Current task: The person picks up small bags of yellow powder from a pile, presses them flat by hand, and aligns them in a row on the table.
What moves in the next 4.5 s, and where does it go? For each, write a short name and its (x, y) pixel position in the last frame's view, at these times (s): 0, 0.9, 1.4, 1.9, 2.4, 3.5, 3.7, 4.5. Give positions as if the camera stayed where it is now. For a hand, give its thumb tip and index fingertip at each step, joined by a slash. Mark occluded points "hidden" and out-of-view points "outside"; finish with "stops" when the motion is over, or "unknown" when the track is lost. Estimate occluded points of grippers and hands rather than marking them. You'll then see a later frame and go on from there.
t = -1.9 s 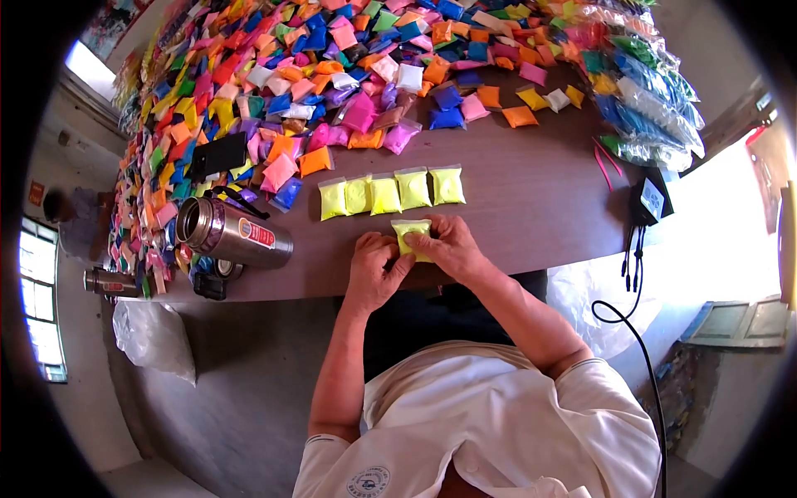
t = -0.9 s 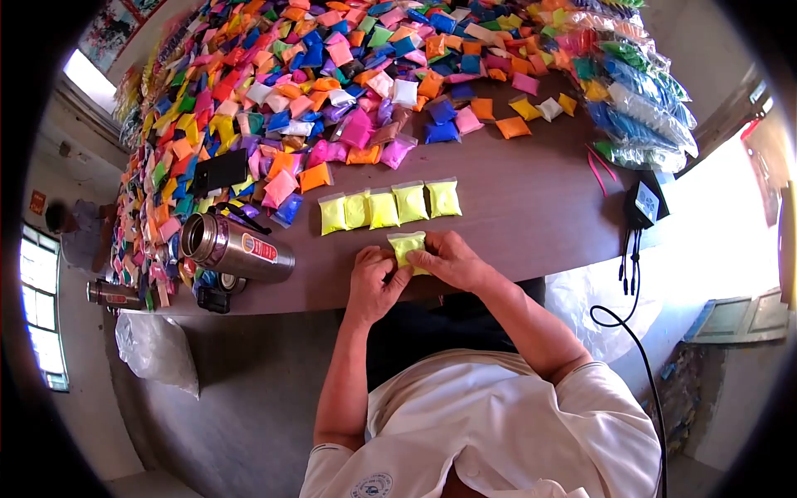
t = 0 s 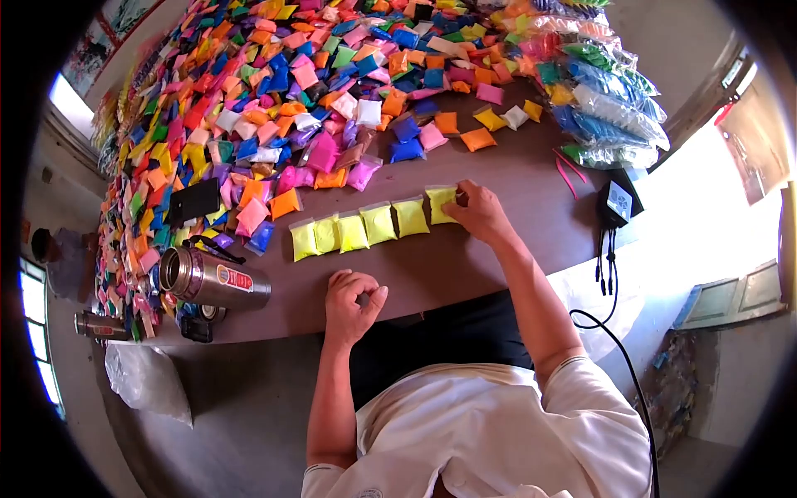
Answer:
left hand: (385, 289)/(374, 293) (382, 287)/(374, 290) (382, 284)/(374, 289) (381, 284)/(374, 289) (382, 284)/(374, 290) (381, 271)/(371, 289) stops
right hand: (447, 205)/(457, 196) (440, 210)/(437, 193) (463, 145)/(460, 143) (379, 126)/(381, 126) (398, 104)/(397, 105) (456, 75)/(456, 75) (481, 68)/(482, 63) (498, 72)/(501, 69)

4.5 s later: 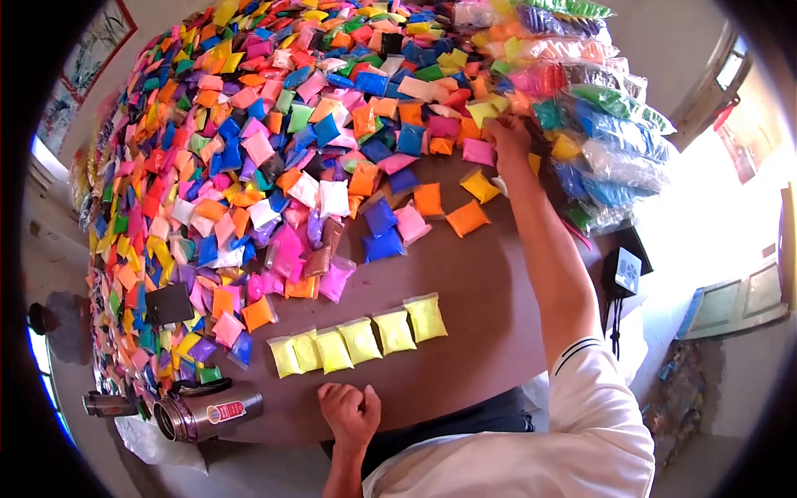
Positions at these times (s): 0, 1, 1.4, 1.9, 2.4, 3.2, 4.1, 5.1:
small yellow powder bag: (482, 113) (365, 388) (383, 388) (379, 387) (376, 386) (378, 384) (459, 308) (461, 307)
left hand: (368, 389)/(360, 408) (372, 404)/(365, 404) (382, 409)/(370, 402) (378, 408)/(371, 403) (374, 405)/(371, 406) (380, 405)/(372, 403) (381, 403)/(373, 404) (380, 398)/(373, 404)
right hand: (487, 120)/(490, 113) (373, 400)/(371, 379) (380, 393)/(378, 381) (369, 394)/(368, 389) (375, 392)/(374, 391) (379, 398)/(374, 393) (466, 306)/(473, 291) (490, 120)/(490, 112)

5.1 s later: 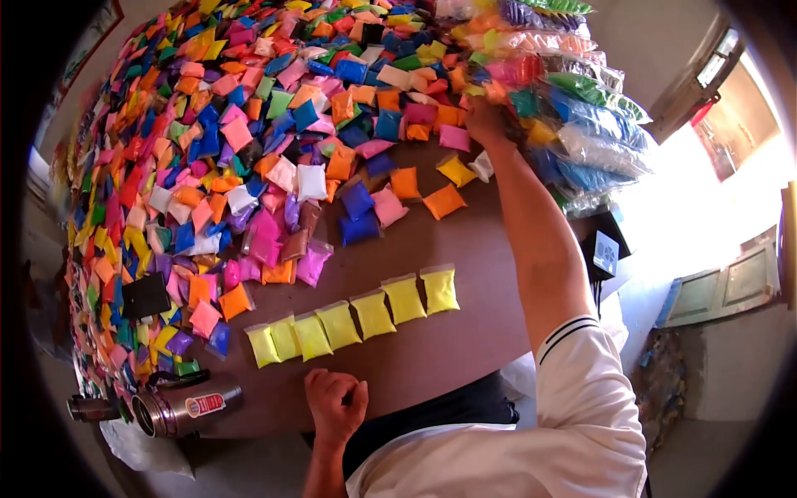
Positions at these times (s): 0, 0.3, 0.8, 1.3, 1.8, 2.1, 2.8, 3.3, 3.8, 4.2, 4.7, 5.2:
small yellow powder bag: hidden hidden hidden (458, 81) (413, 204) (365, 347) (360, 376) (358, 374) (352, 371) (478, 294) (466, 285) (469, 286)
left hand: (362, 384)/(355, 391) (362, 384)/(354, 392) (360, 382)/(353, 390) (360, 381)/(353, 390) (361, 384)/(352, 391) (348, 393)/(351, 390) (357, 388)/(348, 385) (354, 388)/(348, 382) (358, 386)/(349, 386) stops
right hand: (467, 107)/(468, 101) (462, 108)/(464, 99) (459, 99)/(465, 97) (454, 95)/(459, 87) (416, 203)/(405, 187) (373, 367)/(361, 351) (368, 368)/(360, 358) (363, 378)/(354, 370) (355, 385)/(351, 367) (475, 295)/(475, 291) (464, 284)/(481, 263) (393, 353)/(385, 338)

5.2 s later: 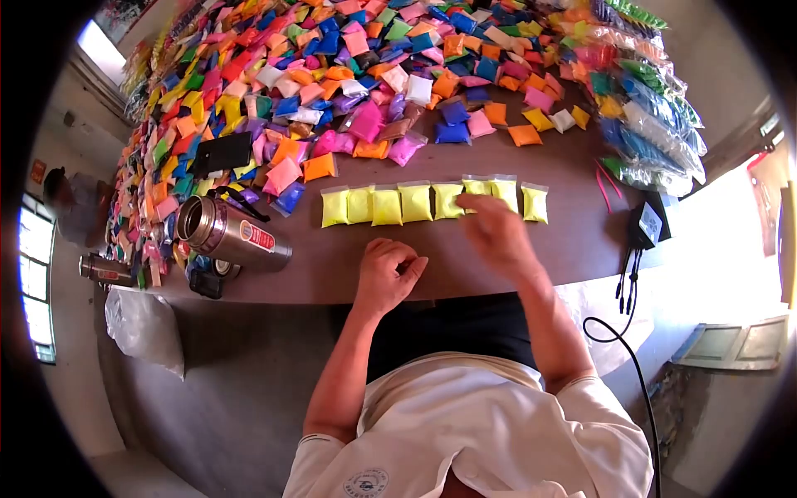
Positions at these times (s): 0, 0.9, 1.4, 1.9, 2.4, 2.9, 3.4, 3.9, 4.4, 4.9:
small yellow powder bag: (477, 189) (477, 189) (477, 189) (476, 190) (455, 198) stops
small yellow powder bag: (504, 193) (504, 193) (504, 193) (504, 193) (505, 190) (501, 194) (501, 194) (492, 193) (486, 199) (486, 199)
small yellow powder bag: (534, 203) (534, 203) (534, 203) (534, 203) (534, 203) (525, 196) (524, 191) stops
small yellow powder bag: (448, 200) (448, 200) (448, 200) (448, 200) (425, 204) stops
small yellow powder bag: (415, 202) (415, 202) (400, 195) (396, 202) stops
small yellow powder bag: (386, 205) (383, 197) (368, 206) stops
left hand: (422, 260)/(410, 263) (415, 266)/(409, 244) (414, 265)/(411, 255) (424, 258)/(414, 261) stops
right hand: (467, 221)/(463, 205) (353, 234)/(363, 216) (371, 240)/(397, 217) (446, 223)/(471, 197) (472, 216)/(489, 189) (534, 214)/(532, 193) (515, 207)/(522, 190) (503, 210)/(509, 193) (527, 200)/(529, 190) (528, 202)/(531, 191)

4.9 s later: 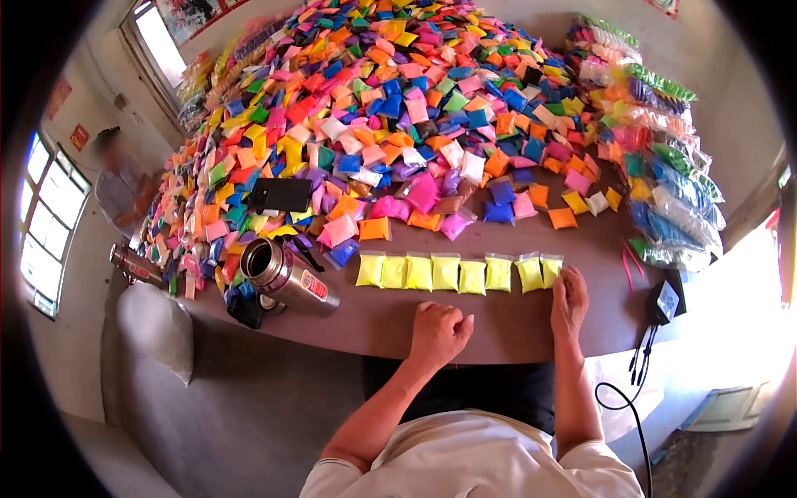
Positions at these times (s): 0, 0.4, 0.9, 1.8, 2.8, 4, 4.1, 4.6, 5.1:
small yellow powder bag: hidden hidden hidden hidden hidden (531, 251) (513, 273) (475, 313) (473, 312)
right hand: (559, 282)/(563, 272) (540, 265)/(546, 249) (377, 147)/(377, 143) (328, 124)/(333, 116) (318, 119)/(322, 118) (550, 254)/(543, 245) (531, 278)/(527, 267) (483, 315)/(477, 311) (473, 315)/(470, 311)

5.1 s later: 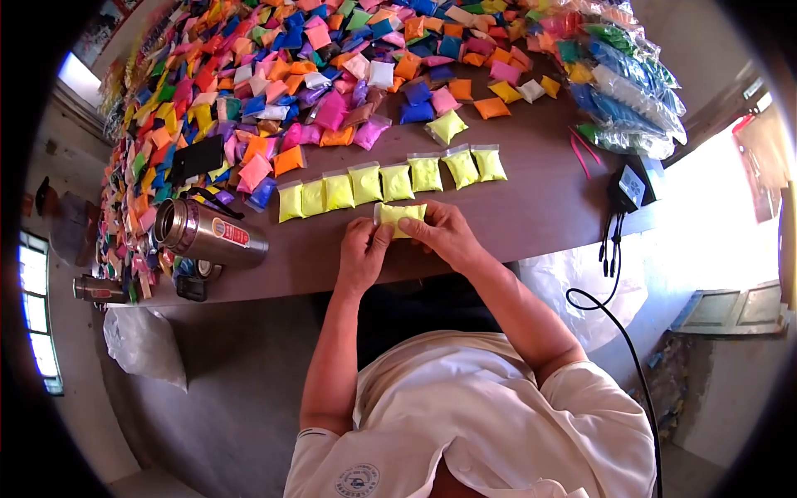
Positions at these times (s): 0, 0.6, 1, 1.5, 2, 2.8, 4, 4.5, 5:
small yellow powder bag: (401, 219) (402, 222) (400, 219) (404, 221) (407, 222) (411, 229) (508, 163) (505, 164) (515, 155)
left hand: (392, 224)/(385, 236) (392, 226)/(389, 237) (397, 229)/(391, 239) (402, 234)/(395, 242) stops
right hand: (400, 221)/(398, 218) (411, 225)/(406, 226) (414, 227)/(406, 224) (406, 219)/(403, 224) (412, 223)/(411, 232) (419, 231)/(420, 218) (514, 162)/(521, 162) (518, 140)/(520, 140) (446, 127)/(455, 103)

